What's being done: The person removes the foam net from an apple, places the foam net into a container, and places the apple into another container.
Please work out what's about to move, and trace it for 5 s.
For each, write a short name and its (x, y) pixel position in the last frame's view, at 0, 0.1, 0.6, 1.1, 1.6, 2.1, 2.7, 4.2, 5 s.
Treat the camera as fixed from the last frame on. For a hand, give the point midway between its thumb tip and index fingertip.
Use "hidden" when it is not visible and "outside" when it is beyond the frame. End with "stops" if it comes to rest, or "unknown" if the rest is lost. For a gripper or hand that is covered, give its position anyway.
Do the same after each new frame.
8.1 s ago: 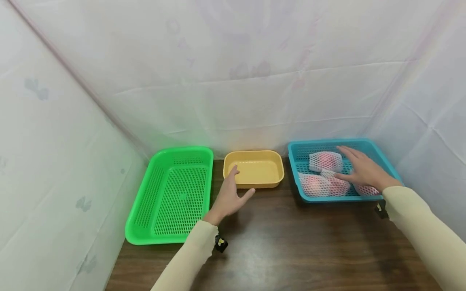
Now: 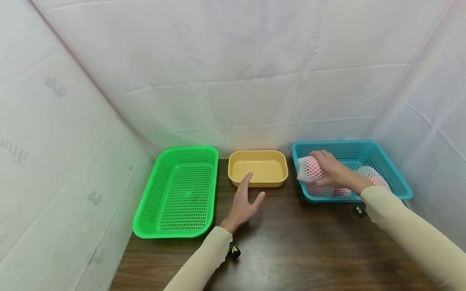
red apple: (312, 169) (311, 169) (300, 174) (285, 181) (274, 188) (265, 193) (260, 199) stops
white foam net: (310, 169) (308, 169) (297, 174) (283, 181) (271, 188) (263, 193) (258, 199) stops
left hand: (253, 183) (252, 183) (247, 186) (243, 188) (240, 189) (238, 191) (235, 193) (234, 193) unknown
right hand: (306, 169) (305, 169) (293, 174) (279, 180) (267, 188) (258, 193) (253, 198) (250, 201) (250, 201)

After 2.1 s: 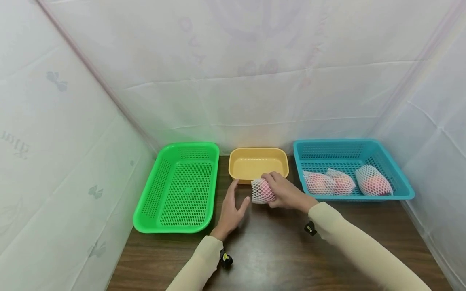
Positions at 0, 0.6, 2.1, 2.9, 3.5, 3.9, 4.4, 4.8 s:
red apple: (266, 191) (260, 196) (257, 199) (257, 198) (255, 195) stops
white foam net: (264, 191) (258, 196) (255, 199) (255, 198) (255, 195) stops
right hand: (259, 191) (253, 196) (250, 199) (250, 199) (251, 199) (252, 197) (257, 196) (260, 196)

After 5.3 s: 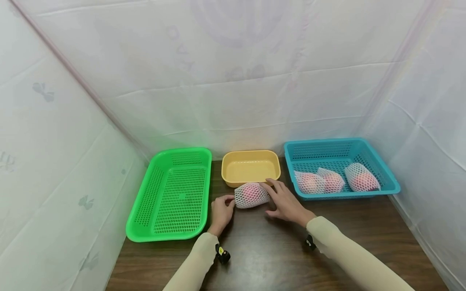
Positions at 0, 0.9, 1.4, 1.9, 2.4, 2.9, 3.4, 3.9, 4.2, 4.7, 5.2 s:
red apple: (250, 194) (252, 193) (253, 194) (252, 197) (246, 200) (239, 203) (236, 205) stops
white foam net: (251, 195) (254, 194) (254, 195) (254, 198) (252, 200) (251, 200) (254, 196) (254, 189) (254, 179) (250, 167) (246, 159)
left hand: (230, 199) (238, 196) (240, 197) (240, 198) (240, 200) (235, 203) (232, 203) (233, 207) stops

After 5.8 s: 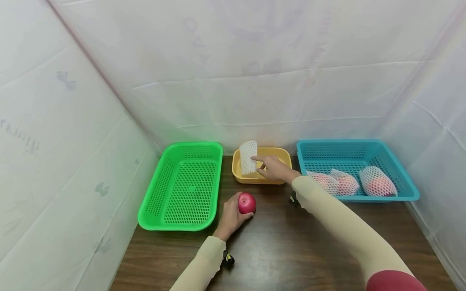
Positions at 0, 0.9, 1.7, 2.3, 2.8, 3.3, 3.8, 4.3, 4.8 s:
red apple: (247, 203) (247, 203) (247, 203) (247, 202) (247, 202) (248, 201) (246, 196) (241, 187) (228, 176)
left hand: (242, 203) (243, 204) (243, 204) (243, 206) (244, 204) (244, 203) (242, 195) (236, 188) (223, 176)
right hand: (248, 165) (249, 167) (245, 169) (247, 170) (247, 172) (248, 183) (246, 188) (241, 188) (231, 188)

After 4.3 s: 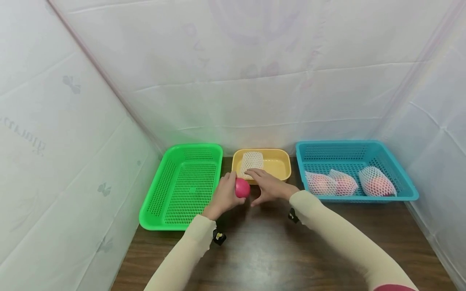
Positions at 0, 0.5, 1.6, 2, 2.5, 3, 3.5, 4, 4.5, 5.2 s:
red apple: (241, 188) (228, 177) (199, 172) (194, 173) (189, 176) (183, 186) (181, 190) (182, 192) (182, 192) hidden
left hand: (236, 189) (223, 177) (195, 171) (189, 172) (186, 176) (181, 186) (175, 189) (177, 193) (180, 192) (185, 184)
right hand: (241, 189) (231, 189) (212, 192) (209, 192) (207, 192) (208, 192) (208, 192) (208, 192) (208, 192) (209, 188)

